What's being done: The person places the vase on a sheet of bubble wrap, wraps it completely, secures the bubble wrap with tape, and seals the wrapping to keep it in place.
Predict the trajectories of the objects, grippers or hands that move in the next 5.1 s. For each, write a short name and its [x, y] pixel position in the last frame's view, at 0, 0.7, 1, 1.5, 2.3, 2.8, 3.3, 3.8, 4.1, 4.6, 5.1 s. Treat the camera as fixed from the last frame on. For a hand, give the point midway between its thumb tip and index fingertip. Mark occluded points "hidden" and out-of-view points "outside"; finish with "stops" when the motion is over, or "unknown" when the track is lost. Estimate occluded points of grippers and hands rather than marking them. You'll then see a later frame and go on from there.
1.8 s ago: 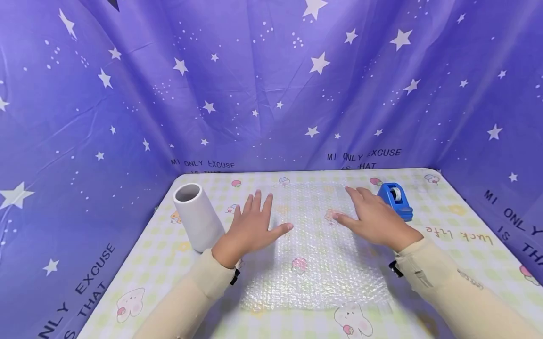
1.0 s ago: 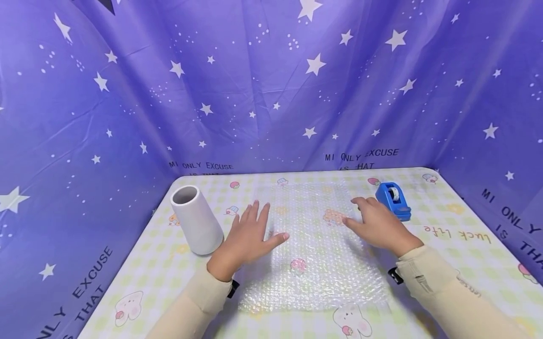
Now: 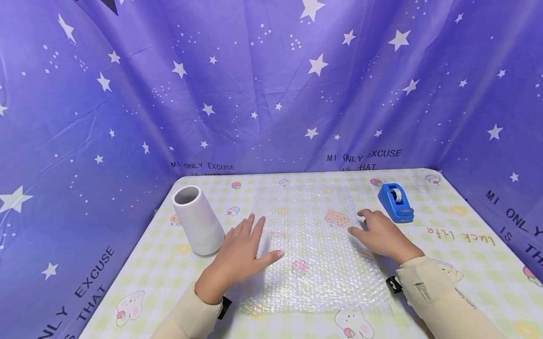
right hand: [361, 221] [362, 224] [363, 225] [364, 230] [364, 229] [364, 230] [364, 230] [363, 231] stops

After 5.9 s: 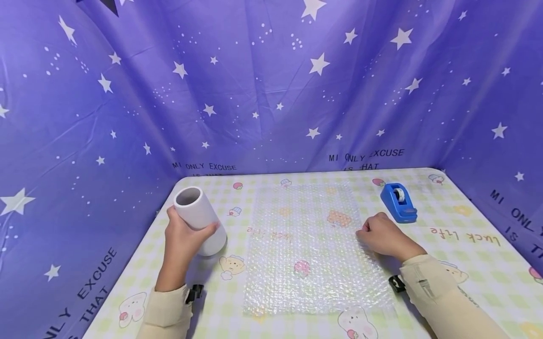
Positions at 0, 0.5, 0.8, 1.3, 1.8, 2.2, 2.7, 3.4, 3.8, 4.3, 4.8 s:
white ceramic vase: [200, 220] [200, 220] [200, 220] [200, 220] [198, 217] [203, 215] [211, 214] [225, 214] [234, 213] [247, 214] [261, 217]
left hand: [204, 215] [206, 221] [211, 227] [212, 229] [209, 224] [212, 221] [218, 222] [229, 223] [235, 224] [245, 226] [257, 229]

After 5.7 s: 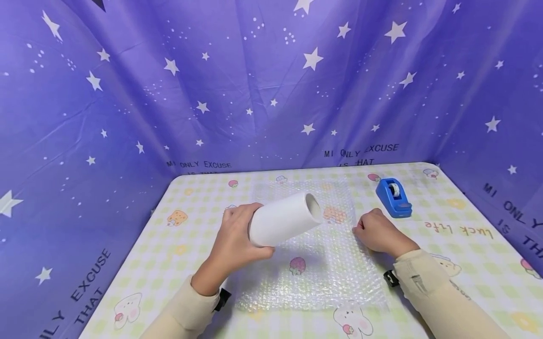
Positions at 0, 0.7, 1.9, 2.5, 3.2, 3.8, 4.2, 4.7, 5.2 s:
white ceramic vase: [284, 220] [300, 230] [316, 250] [319, 259] [320, 265] stops
left hand: [275, 229] [290, 238] [304, 253] [307, 260] [309, 266] [309, 267] [310, 268] [310, 269] [304, 271]

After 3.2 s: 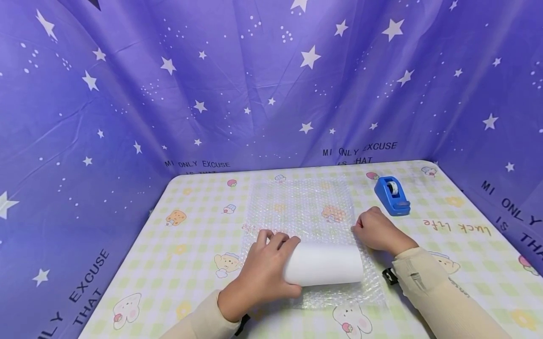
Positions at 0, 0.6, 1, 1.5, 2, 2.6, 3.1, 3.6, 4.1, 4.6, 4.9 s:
left hand: [308, 265] [308, 266] [309, 267] [309, 268] [302, 270] [295, 282] [295, 281] [294, 273] [294, 269] [295, 270] [293, 258]
right hand: [366, 232] [366, 233] [365, 233] [365, 232] [365, 232] [361, 232] [345, 230] [323, 277] [324, 304] [328, 297] [329, 294]

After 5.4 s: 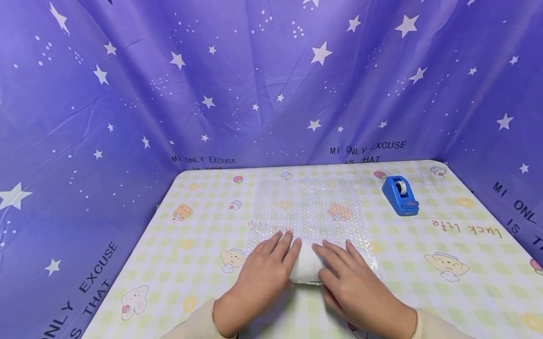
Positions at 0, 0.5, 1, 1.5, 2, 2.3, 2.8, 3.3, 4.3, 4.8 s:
white ceramic vase: [322, 263] [322, 261] [321, 258] [321, 258] [320, 256] [320, 255] [318, 254] [317, 252] [316, 250] [316, 248]
right hand: [330, 286] [325, 281] [324, 278] [326, 276] [325, 273] [318, 268] [311, 258] [311, 255] [309, 250] [309, 248]

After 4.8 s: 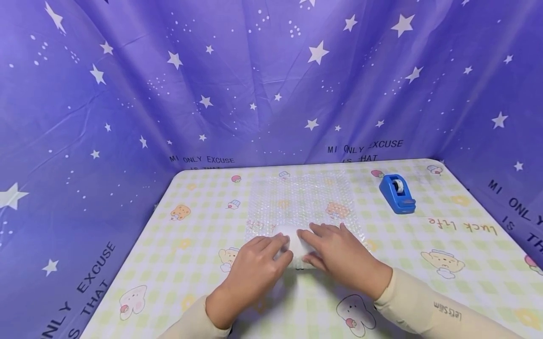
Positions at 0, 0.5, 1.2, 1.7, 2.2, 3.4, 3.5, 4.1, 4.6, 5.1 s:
white ceramic vase: [313, 247] [313, 245] [313, 243] [312, 241] [312, 240] [312, 238] [312, 238] [311, 236] stops
left hand: [293, 254] [293, 247] [296, 245] [296, 242] [296, 240] [296, 236] [296, 235] [291, 238] stops

